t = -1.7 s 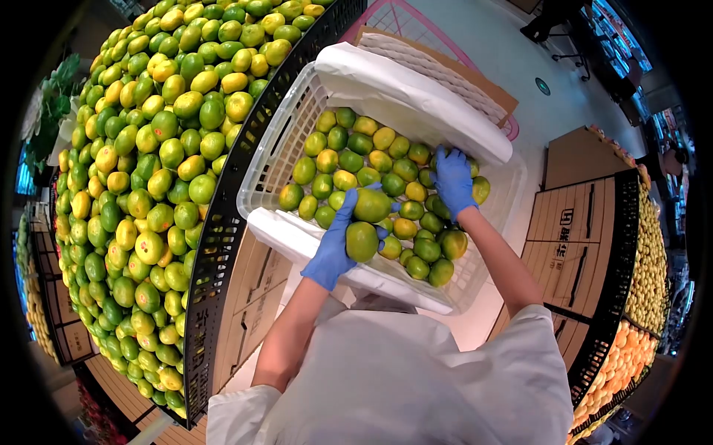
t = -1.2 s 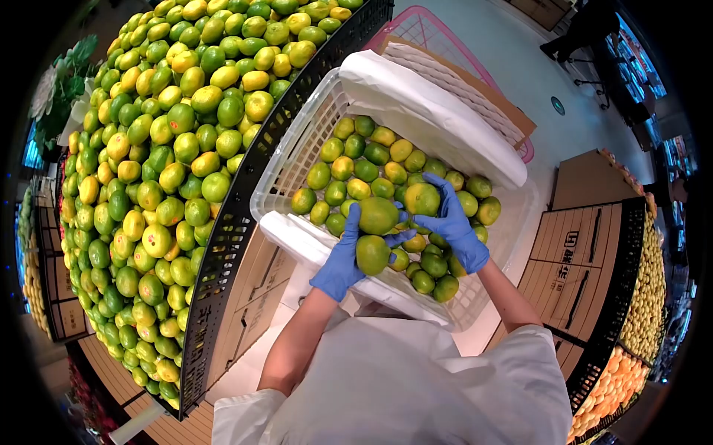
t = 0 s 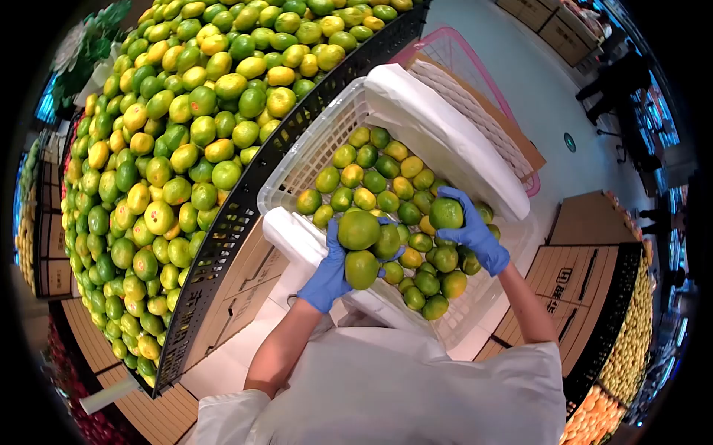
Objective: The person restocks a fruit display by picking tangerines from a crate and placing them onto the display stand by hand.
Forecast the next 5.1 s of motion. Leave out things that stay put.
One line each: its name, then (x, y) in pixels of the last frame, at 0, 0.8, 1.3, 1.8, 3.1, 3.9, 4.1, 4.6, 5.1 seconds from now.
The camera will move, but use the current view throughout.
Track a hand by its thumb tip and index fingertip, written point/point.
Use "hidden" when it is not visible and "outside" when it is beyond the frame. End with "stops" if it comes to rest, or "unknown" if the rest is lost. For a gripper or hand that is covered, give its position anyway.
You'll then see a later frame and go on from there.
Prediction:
green tangerine: (361, 269) (159, 353) (129, 338) (104, 310) (89, 266) (95, 268) (98, 271) (92, 267) (74, 270)
green tangerine: (358, 229) (141, 323) (118, 312) (95, 287) (85, 247) (85, 238) (89, 241) (76, 187) (67, 197)
green tangerine: (385, 240) (140, 321) (114, 310) (91, 279) (100, 111) (67, 156) (67, 156) hidden hidden
green tangerine: (447, 214) (173, 243) (90, 171) (104, 161) stops
left hand: (323, 214)/(382, 221) (125, 328)/(141, 296) (109, 318)/(119, 291) (87, 298)/(99, 262) (77, 259)/(92, 222) (84, 246)/(102, 226) (85, 247)/(104, 230) (87, 257)/(92, 245) (75, 271)/(80, 250)
right hand: (438, 236)/(439, 193) (155, 233)/(164, 223) (88, 182)/(88, 157) (90, 157)/(87, 137) (108, 118)/(94, 101) (88, 248)/(72, 238) (94, 253)/(79, 246) (85, 188)/(70, 192) (84, 277)/(64, 274)

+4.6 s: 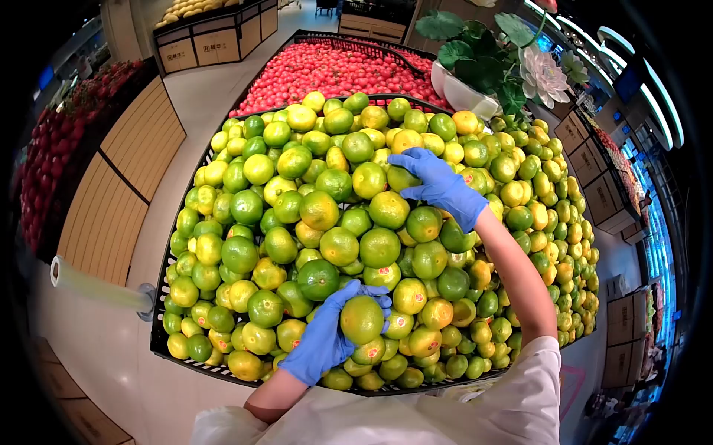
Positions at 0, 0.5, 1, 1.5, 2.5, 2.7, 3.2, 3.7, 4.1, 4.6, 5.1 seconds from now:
green tangerine: (362, 319) (341, 289) (333, 126) (328, 125) hidden hidden hidden hidden hidden hidden hidden
yellow-green tangerine: hidden hidden hidden hidden hidden hidden outside outside outside outside (481, 442)
left hand: (350, 282)/(379, 292) (312, 258)/(346, 252) (293, 263)/(322, 249) (295, 269)/(323, 256) (474, 435)/(478, 437) outside outside (490, 444)/outside (487, 443)/outside (487, 442)/outside (482, 438)/(485, 444)
right hand: (407, 196)/(390, 159) (347, 321)/(311, 257) (334, 145)/(328, 104) (352, 131)/(345, 91) outside outside outside outside outside outside outside

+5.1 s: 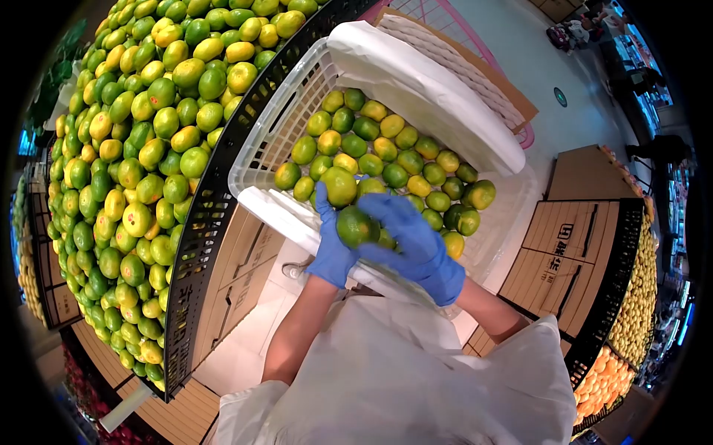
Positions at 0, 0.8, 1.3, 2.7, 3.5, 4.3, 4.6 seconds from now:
yellow-green tangerine: (338, 186) (264, 222) (156, 348) (107, 364) (112, 386) (96, 360) (79, 338)
yellow-green tangerine: (371, 191) (300, 234) (165, 340) (102, 353) (107, 378) (102, 364) (100, 358)
green tangerine: (356, 226) (301, 273) (189, 368) (118, 363) (84, 298) stops
green tangerine: hidden (400, 227) (180, 240) hidden hidden hidden hidden
left hand: (318, 185)/(360, 179) (239, 243)/(276, 202) (150, 357)/(152, 332) (108, 377)/(102, 347) (113, 397)/(105, 373) (92, 369)/(96, 339) (93, 362)/(97, 341)
right hand: (370, 241)/(363, 204) (400, 246)/(388, 218) (164, 229)/(174, 225) (127, 373)/(107, 371) (85, 311)/(79, 298) (101, 368)/(88, 363) (86, 351)/(73, 333)

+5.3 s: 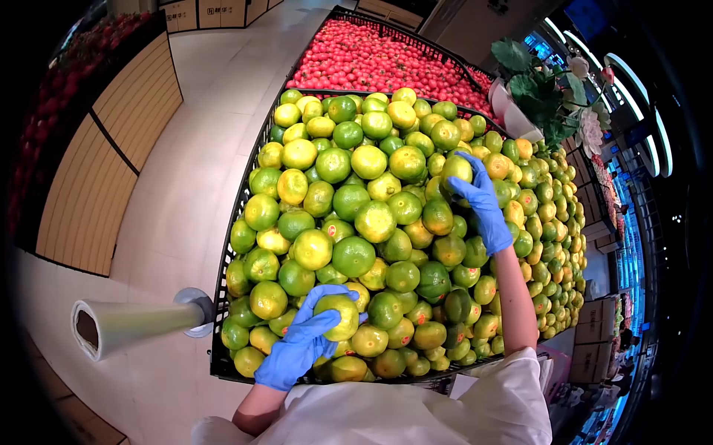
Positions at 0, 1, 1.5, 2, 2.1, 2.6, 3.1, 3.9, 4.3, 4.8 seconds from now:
yellow-green tangerine: (456, 176) (432, 182) (432, 182) (432, 182) (432, 182) (432, 182) hidden hidden hidden hidden
yellow-green tangerine: (336, 317) (380, 274) (459, 146) (443, 158) (443, 158) hidden hidden hidden hidden hidden
left hand: (337, 314)/(343, 291) (384, 299)/(375, 245) (361, 288)/(344, 248) (350, 293)/(343, 262) (359, 302)/(354, 272) (433, 397)/(443, 390) (485, 432)/(489, 427) (499, 426)/(500, 424) (510, 427)/(506, 429) (501, 423)/(503, 424)
right hand: (454, 177)/(458, 155) (368, 307)/(366, 240) (455, 149)/(467, 130) (459, 160)/(464, 149) (475, 172)/(478, 160) (479, 406)/(484, 398) outside outside (508, 444)/(514, 431) outside

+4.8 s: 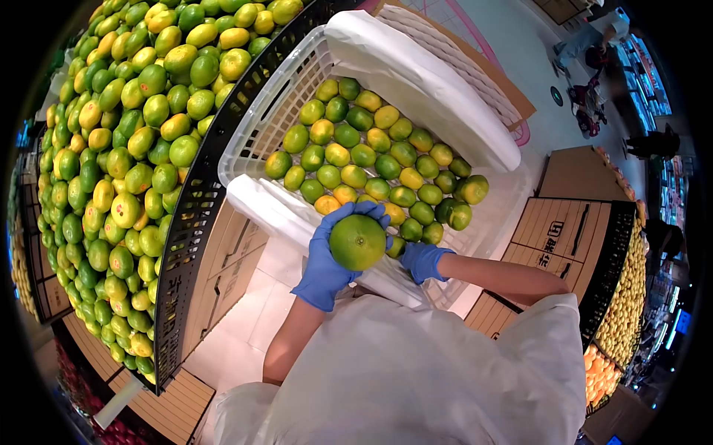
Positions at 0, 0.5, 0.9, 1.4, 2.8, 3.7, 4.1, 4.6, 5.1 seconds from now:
green and orange tangerine: (358, 241) (369, 261) (350, 259) (305, 287) (158, 413) (149, 415) (154, 416) (150, 403) (138, 397)
green and orange tangerine: (414, 250) (403, 226) (378, 220) (320, 241) (139, 398) (120, 373) (134, 373) (132, 377) (128, 379)
yellow-green tangerine: (459, 216) (459, 216) (442, 213) (415, 210) (107, 343) (108, 336) stops
left hand: (340, 212)/(359, 201) (365, 222)/(395, 200) (343, 220)/(374, 193) (284, 252)/(310, 208) (147, 413)/(136, 392) (135, 407)/(133, 384) (140, 408)/(137, 392) (137, 396)/(134, 382) (132, 400)/(129, 386)
right hand: (418, 278)/(411, 265) (406, 251)/(404, 203) (445, 223)/(440, 214) (414, 188)/(403, 190) (108, 346)/(95, 341) (117, 372)/(121, 358) (141, 376)/(128, 360) (132, 375)/(126, 362) (155, 407)/(127, 386)

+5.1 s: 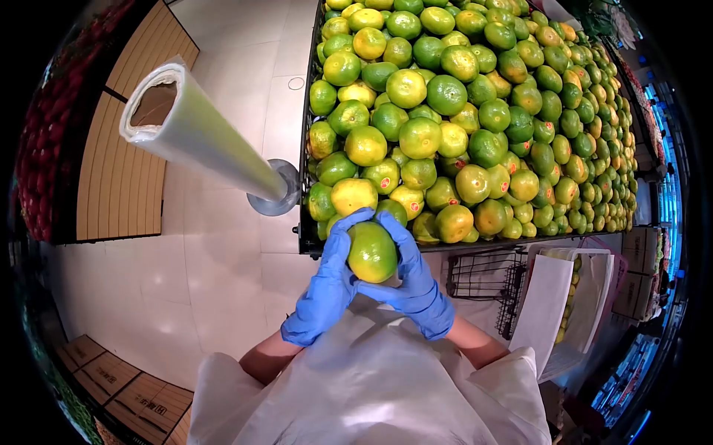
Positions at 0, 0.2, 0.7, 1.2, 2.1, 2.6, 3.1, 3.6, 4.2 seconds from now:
green and orange tangerine: (371, 251) (423, 234) (427, 205) (418, 205) hidden hidden hidden hidden hidden
yellow-green tangerine: (562, 341) (562, 341) (562, 341) (562, 341) (562, 341) (560, 347) (572, 323) (575, 303) (573, 311)
green tangerine: hidden hidden hidden hidden hidden (529, 340) (529, 340) (543, 339) (559, 337)
left hand: (343, 233)/(369, 213) (402, 269)/(397, 214) (400, 236)/(394, 193) (397, 246)/(395, 204) (545, 341)/(556, 338) (585, 335)/(584, 331) (589, 314)/(582, 318) (587, 294)/(583, 304) (589, 307)/(580, 313)
right hand: (357, 289)/(384, 215) (411, 251)/(429, 209) (420, 221)/(444, 177) (408, 220)/(431, 183) (543, 359)/(547, 355) (562, 334)/(568, 336) (578, 326)/(578, 323) (524, 339)/(526, 335) (557, 340)/(561, 334)

